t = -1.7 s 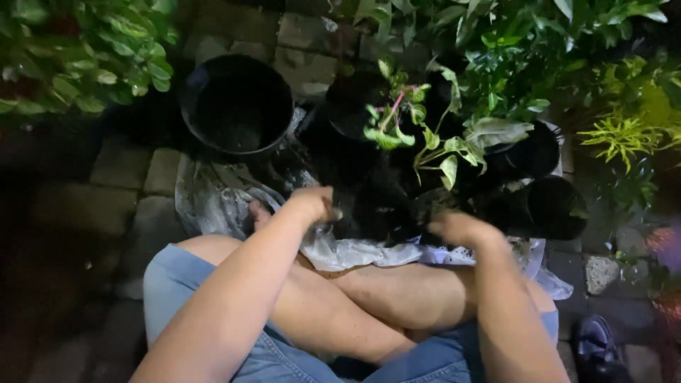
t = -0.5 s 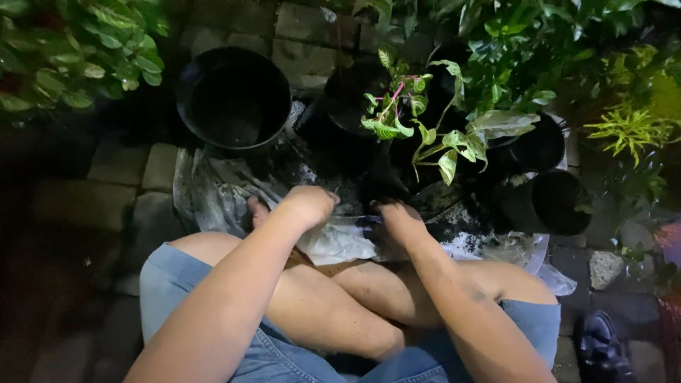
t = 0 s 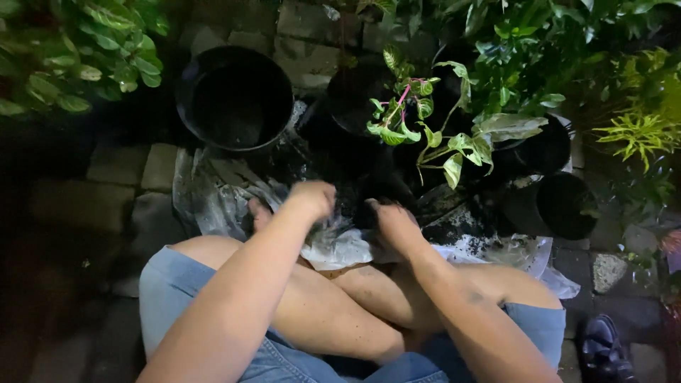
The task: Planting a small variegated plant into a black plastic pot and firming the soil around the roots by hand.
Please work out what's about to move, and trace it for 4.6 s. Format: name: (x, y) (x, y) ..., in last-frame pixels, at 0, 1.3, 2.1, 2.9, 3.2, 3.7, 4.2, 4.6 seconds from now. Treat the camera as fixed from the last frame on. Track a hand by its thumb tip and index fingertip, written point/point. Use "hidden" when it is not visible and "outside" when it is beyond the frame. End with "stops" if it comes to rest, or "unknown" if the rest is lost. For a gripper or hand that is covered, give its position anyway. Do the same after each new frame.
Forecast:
black pot with variegated plant: (429, 168) (429, 168) (429, 168) (429, 168) (429, 168) (429, 168) (445, 164) (437, 171)
white plastic sheet: (349, 234) (329, 229) (335, 233) (343, 236) (346, 234) (366, 235) stops
left hand: (326, 196)/(326, 201) (296, 155)/(296, 150) (316, 146)/(316, 134) (322, 153)/(326, 142) (333, 158)/(338, 140) (397, 184)/(407, 168) (419, 212)/(424, 200) (415, 198)/(410, 176)
right hand: (379, 222)/(370, 203) (316, 167)/(323, 144) (324, 201)/(317, 189) (350, 216)/(339, 199) (357, 214)/(345, 208) (397, 218)/(404, 205) (467, 166)/(457, 162) (450, 173)/(451, 172)

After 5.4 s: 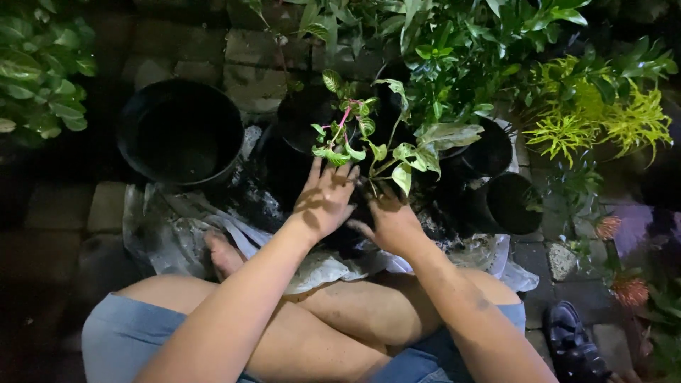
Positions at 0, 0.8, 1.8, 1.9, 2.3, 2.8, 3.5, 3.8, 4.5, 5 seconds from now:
black pot with variegated plant: (377, 186) (378, 189) (375, 187) (373, 187) (380, 187) (378, 206) stops
left hand: (350, 210)/(354, 173) (362, 213)/(351, 177) (362, 200)/(347, 185) (362, 199)/(347, 185) (348, 209)/(349, 199) (346, 226)/(348, 220) (349, 232)/(353, 205) (342, 223)/(352, 210) (348, 218)/(349, 214) (351, 212)/(342, 200)
right hand: (357, 227)/(365, 197) (372, 214)/(397, 183) (372, 201)/(388, 194) (377, 203)/(387, 197) (397, 224)/(402, 211) (395, 239)/(401, 232) (382, 246)/(374, 228) (383, 242)/(378, 231) (387, 246)/(383, 222) (379, 245)/(368, 221)

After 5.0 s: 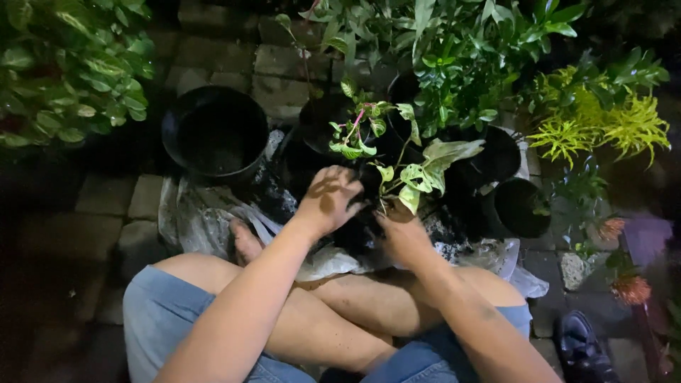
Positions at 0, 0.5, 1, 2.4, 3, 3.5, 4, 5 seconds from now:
black pot with variegated plant: (383, 200) (378, 198) (378, 199) (377, 193) (377, 197) (371, 198) (373, 197) (368, 193)
left hand: (361, 203)/(353, 193) (356, 191)/(349, 193) (350, 192)/(345, 197) (355, 189)/(343, 186) (355, 176)/(348, 178) (343, 197)/(336, 192) (347, 180)/(340, 178) (343, 196)/(338, 175)
right hand: (387, 239)/(377, 215) (371, 218)/(369, 210) (377, 218)/(377, 209) (350, 231)/(351, 199) (380, 243)/(377, 212) (387, 227)/(379, 222) (381, 234)/(370, 220) (357, 235)/(358, 214)

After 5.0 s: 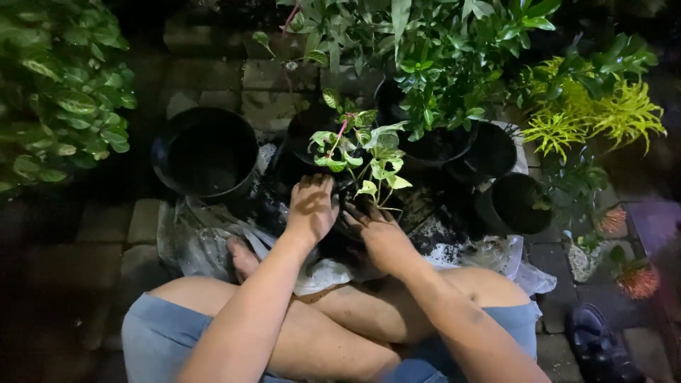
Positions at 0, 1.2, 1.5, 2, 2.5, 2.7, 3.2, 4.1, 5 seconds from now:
left hand: (337, 204)/(330, 184) (339, 206)/(353, 187) (342, 200)/(352, 179) (343, 206)/(348, 196) (341, 203)/(350, 194) (339, 208)/(347, 198) (347, 218)/(344, 196) (342, 194)/(339, 187) (332, 191)/(332, 177)
right hand: (354, 243)/(353, 222) (361, 222)/(367, 200) (365, 219)/(370, 197) (368, 218)/(373, 212) (382, 225)/(382, 211) (378, 224)/(382, 212) (366, 236)/(373, 212) (343, 225)/(354, 205) (342, 252)/(348, 210)

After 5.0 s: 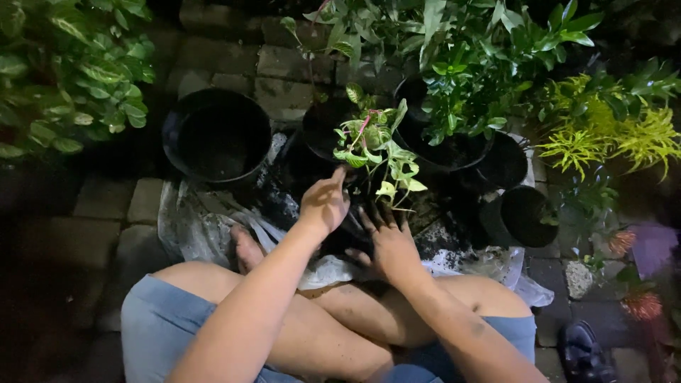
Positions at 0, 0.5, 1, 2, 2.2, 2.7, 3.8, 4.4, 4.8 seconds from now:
black pot with variegated plant: (377, 200) (374, 201) (380, 199) (411, 186) stops
white plastic sheet: (347, 263) (347, 263) (347, 263) (354, 256) (356, 255) (360, 253) (350, 233) (346, 251) (336, 249)
left hand: (342, 189)/(342, 175) (347, 205)/(336, 175) (346, 204)/(339, 200) (341, 258)/(326, 248) (338, 253)/(330, 251) (343, 257)/(340, 261) (327, 229)/(330, 224) (308, 261)/(305, 267) (311, 213)/(306, 207)
right hand: (349, 251)/(358, 210) (360, 252)/(349, 227) (405, 213)/(421, 197) (438, 245)/(439, 241) (391, 265)/(380, 241) (407, 259)/(390, 241) (381, 251)/(368, 234) (381, 248)/(385, 245) (347, 206)/(351, 195)

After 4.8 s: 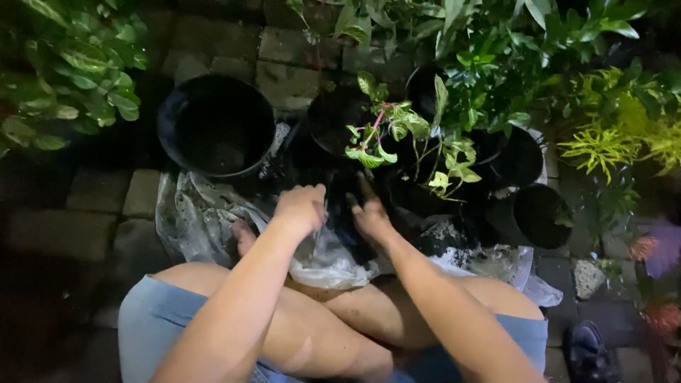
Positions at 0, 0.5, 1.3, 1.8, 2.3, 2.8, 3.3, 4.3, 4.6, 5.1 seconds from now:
black pot with variegated plant: (426, 184) (426, 184) (426, 184) (426, 184) (426, 184) (426, 184) (424, 198) (281, 212) (256, 205) (253, 207)
left hand: (321, 212)/(316, 205) (321, 211)/(318, 202) (326, 219)/(323, 208) (328, 219)/(325, 205) (331, 214)/(328, 207) (381, 209)/(364, 204) (396, 198)/(388, 192) (227, 220)/(228, 222) (216, 217)/(214, 236) (222, 230)/(225, 241)
right hand: (357, 204)/(361, 192) (334, 220)/(341, 195) (359, 234)/(348, 225) (371, 202)/(374, 191) (418, 198)/(415, 186) (469, 200)/(472, 198) (462, 199)/(464, 195) (313, 225)/(315, 212) (327, 199)/(325, 194) (295, 172)/(283, 169)

